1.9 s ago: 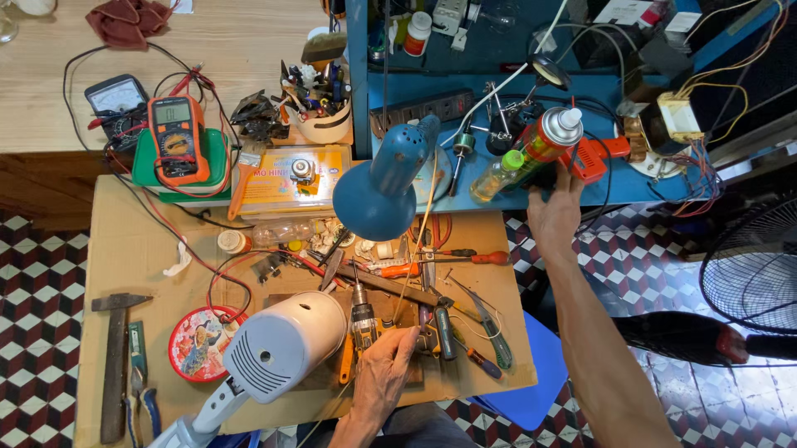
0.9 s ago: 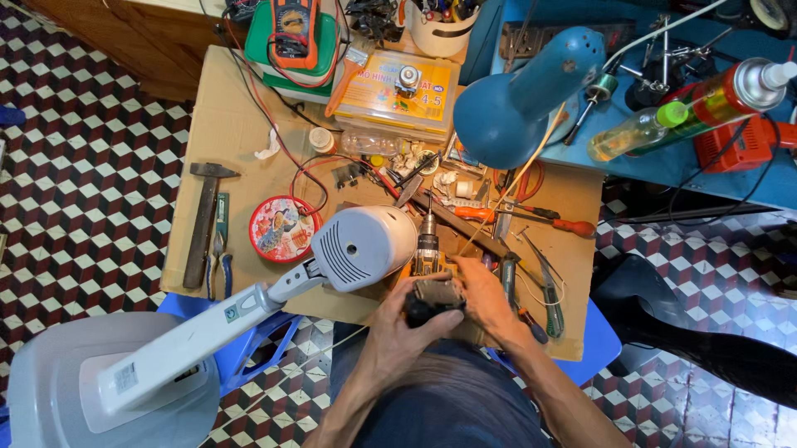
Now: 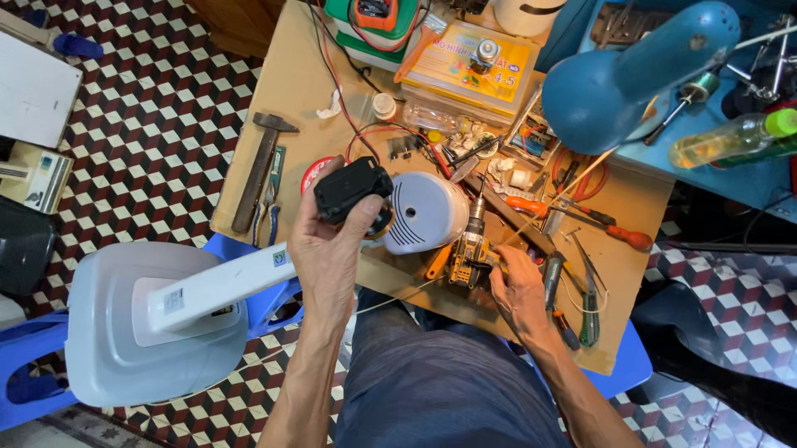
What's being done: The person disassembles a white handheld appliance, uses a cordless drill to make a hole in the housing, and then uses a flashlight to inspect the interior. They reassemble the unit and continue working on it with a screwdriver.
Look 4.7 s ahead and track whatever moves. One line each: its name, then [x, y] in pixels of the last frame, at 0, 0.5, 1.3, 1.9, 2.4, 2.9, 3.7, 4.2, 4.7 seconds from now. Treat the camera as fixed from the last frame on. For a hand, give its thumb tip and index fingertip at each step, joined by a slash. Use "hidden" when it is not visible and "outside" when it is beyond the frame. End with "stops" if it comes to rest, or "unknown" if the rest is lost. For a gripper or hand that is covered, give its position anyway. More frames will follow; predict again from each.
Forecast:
black headlamp flashlight: [354, 194] [358, 196] [332, 161] [344, 163] [380, 186] [429, 184] [402, 206] [399, 206] [395, 213]
white vented motor cover: [423, 212] [411, 213] [402, 204] [400, 203] [387, 216] [378, 201] [387, 204] stops
white fan stand with motor and grey base: [230, 284] [230, 284] [204, 269] [206, 266] [183, 265] [169, 258] [180, 255] [178, 250] [180, 241]
left hand: [373, 204]/[341, 162] [375, 218]/[349, 171] [298, 152]/[330, 153] [360, 180]/[335, 148] [392, 211]/[370, 155] [389, 254]/[347, 149] [386, 252]/[357, 172] [389, 253]/[361, 172] [388, 250]/[357, 167]
right hand: [493, 263]/[497, 243] [379, 257]/[429, 171] [380, 247]/[431, 170] [381, 247]/[430, 169] [391, 227]/[437, 158] [407, 204]/[444, 162] [386, 223]/[421, 185] [382, 219]/[417, 184] [379, 223]/[412, 188]

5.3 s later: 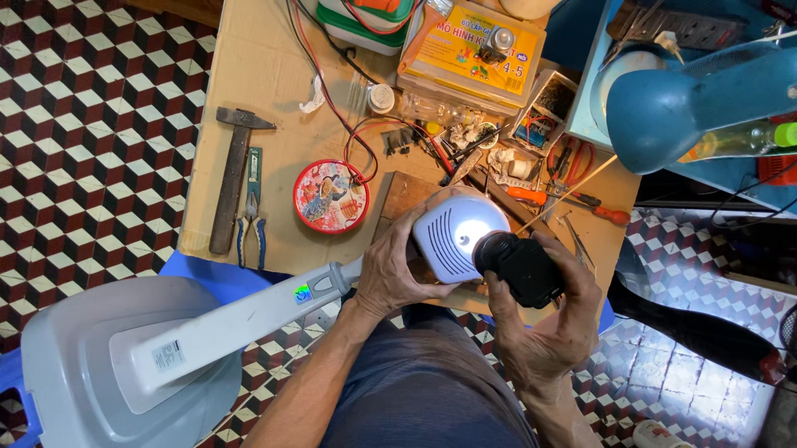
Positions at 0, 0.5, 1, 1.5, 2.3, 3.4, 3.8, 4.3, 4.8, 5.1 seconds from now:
black headlamp flashlight: [519, 266] [528, 288] [529, 301] [540, 298] [531, 290] [535, 279] [538, 279] [551, 270] [549, 276] [543, 276]
white fan stand with motor and grey base: [243, 324] [257, 324] [259, 325] [258, 330] [258, 330] [256, 326] [257, 324] [270, 325] [274, 327] [275, 329]
right hand: [491, 275]/[553, 248] [499, 295]/[565, 274] [499, 311]/[569, 292] [510, 306]/[579, 288] [504, 298]/[565, 279] [504, 283]/[573, 262] [507, 283]/[574, 262] [519, 276]/[586, 251] [516, 285]/[582, 260] [508, 290]/[574, 260]

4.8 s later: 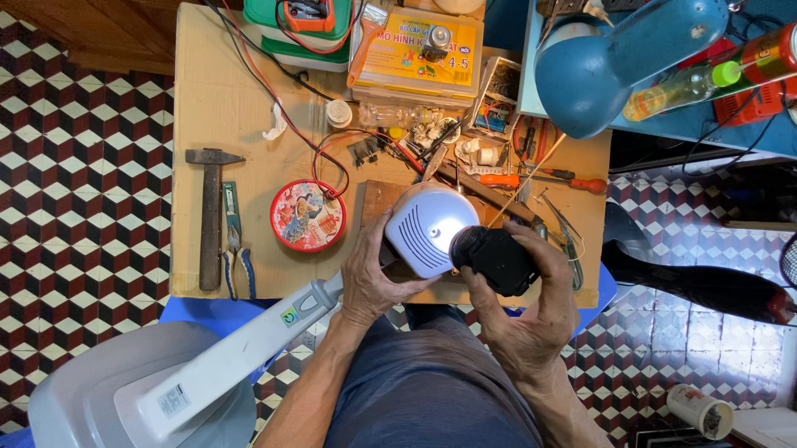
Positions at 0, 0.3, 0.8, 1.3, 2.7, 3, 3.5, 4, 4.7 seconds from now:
black headlamp flashlight: [494, 259] [488, 260] [499, 262] [556, 255] [500, 266] [508, 263] [512, 264] [516, 260] [516, 255]
white vented motor cover: [431, 228] [430, 229] [422, 228] [417, 229] [313, 213] [317, 215] [310, 151] [291, 210] [304, 220]
white fan stand with motor and grey base: [240, 352] [241, 354] [241, 355] [241, 361] [201, 400] [201, 400] [201, 400] [201, 400] [262, 422]
left hand: [437, 280]/[386, 211] [437, 279]/[386, 212] [432, 277]/[376, 210] [429, 285]/[362, 211] [337, 275]/[236, 216] [347, 272]/[243, 217] [333, 179]/[261, 143] [309, 245]/[244, 203] [412, 229]/[413, 210]
right hand: [467, 273]/[520, 238] [460, 279]/[512, 239] [474, 277]/[529, 242] [542, 268]/[590, 250] [483, 280]/[532, 248] [489, 276]/[535, 246] [494, 279]/[540, 249] [498, 272]/[545, 246] [496, 269]/[537, 243]

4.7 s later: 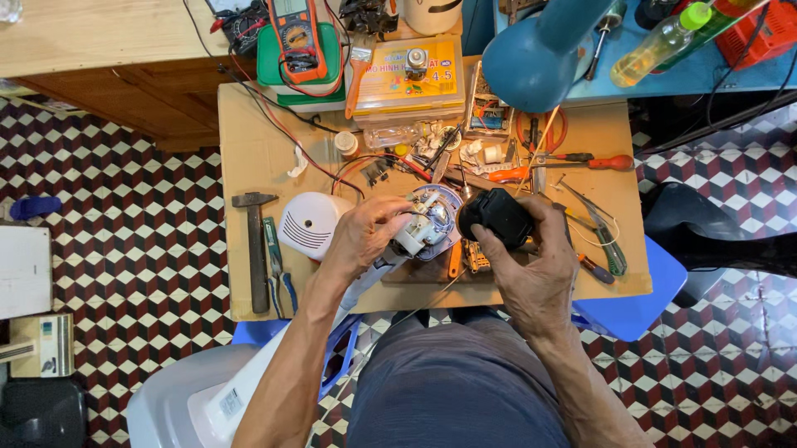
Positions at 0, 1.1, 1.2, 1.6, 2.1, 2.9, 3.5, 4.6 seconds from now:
black headlamp flashlight: [496, 219] [507, 223] [507, 223] [507, 222] [506, 225] [499, 230] [476, 223] [450, 214]
white fan stand with motor and grey base: [268, 361] [330, 319] [331, 320] [334, 319] [319, 336] [336, 319] [271, 355] [258, 364]
left hand: [410, 218]/[410, 203] [411, 201]/[414, 205] [411, 204]/[412, 207] [418, 216]/[419, 207] [415, 217]/[415, 206] [414, 211]/[413, 203] [442, 254]/[415, 202] [343, 251]/[269, 227]
right hand: [478, 234]/[514, 204] [488, 239]/[526, 207] [487, 238]/[525, 207] [487, 238]/[526, 207] [486, 242]/[523, 210] [481, 248]/[513, 211] [463, 241]/[492, 204] [440, 231]/[469, 197]

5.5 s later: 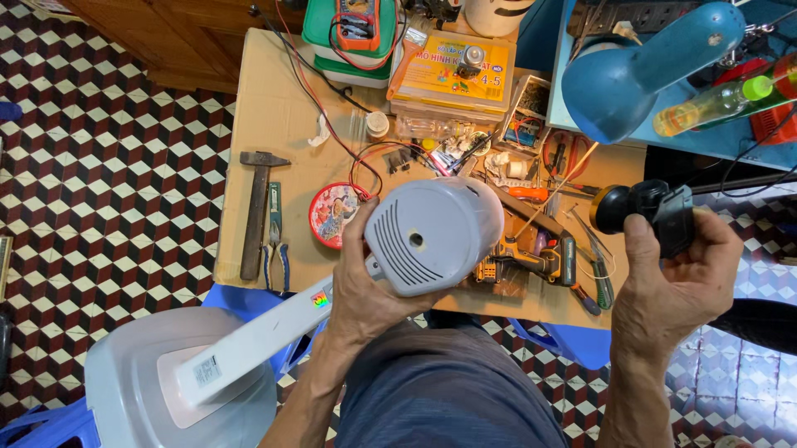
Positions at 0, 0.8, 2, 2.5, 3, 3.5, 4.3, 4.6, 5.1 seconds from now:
black headlamp flashlight: [645, 214] [524, 251] [491, 237] [491, 242] [482, 254] [491, 249] [493, 238] [499, 222] [557, 229]
white vented motor cover: [432, 234] [454, 231] [439, 220] [439, 218] [442, 217] [443, 216] [442, 214] [444, 216] [464, 221]
left hand: [447, 294]/[370, 199] [471, 282]/[416, 205] [465, 276]/[409, 201] [443, 276]/[401, 196] [444, 274]/[406, 198] [445, 274]/[407, 199] [444, 276]/[402, 194] [446, 273]/[404, 195] [458, 266]/[411, 192]
right hand: [637, 221]/[685, 212] [506, 271]/[550, 229] [468, 261]/[507, 212] [472, 261]/[509, 216] [463, 276]/[502, 233] [472, 268]/[515, 225] [473, 259]/[512, 214] [477, 243]/[519, 199] [531, 246]/[586, 213]

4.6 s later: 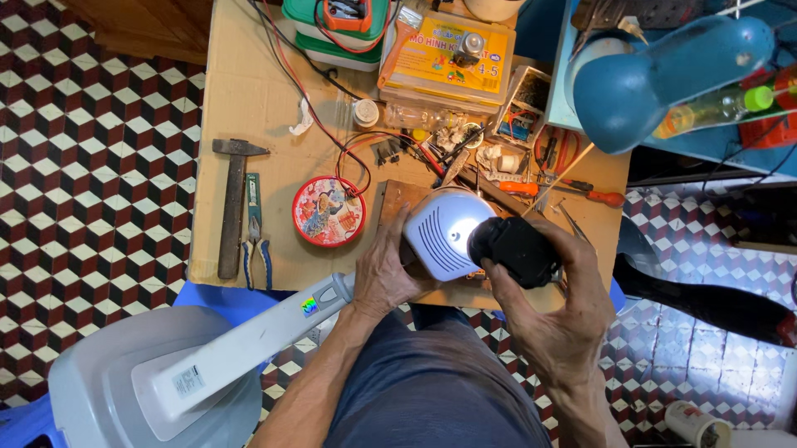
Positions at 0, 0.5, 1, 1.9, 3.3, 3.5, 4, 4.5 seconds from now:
black headlamp flashlight: [514, 250] [577, 261] [617, 298] [604, 294] [575, 276] [554, 277] [487, 241] [493, 206]
white fan stand with motor and grey base: [255, 340] [287, 358] [290, 365] [285, 362] [287, 361] [274, 357] [262, 340] [245, 353]
left hand: [445, 281]/[400, 202] [457, 275]/[409, 201] [447, 270]/[408, 208] [451, 270]/[407, 206] [462, 280]/[423, 212] [459, 280]/[421, 210] [394, 238]/[383, 205] [406, 215]/[409, 230]
right hand: [489, 269]/[537, 227] [549, 277]/[609, 246] [589, 311]/[645, 280] [577, 305]/[628, 277] [549, 293]/[600, 258] [532, 294]/[579, 256] [472, 259]/[510, 218] [479, 220]/[524, 190]

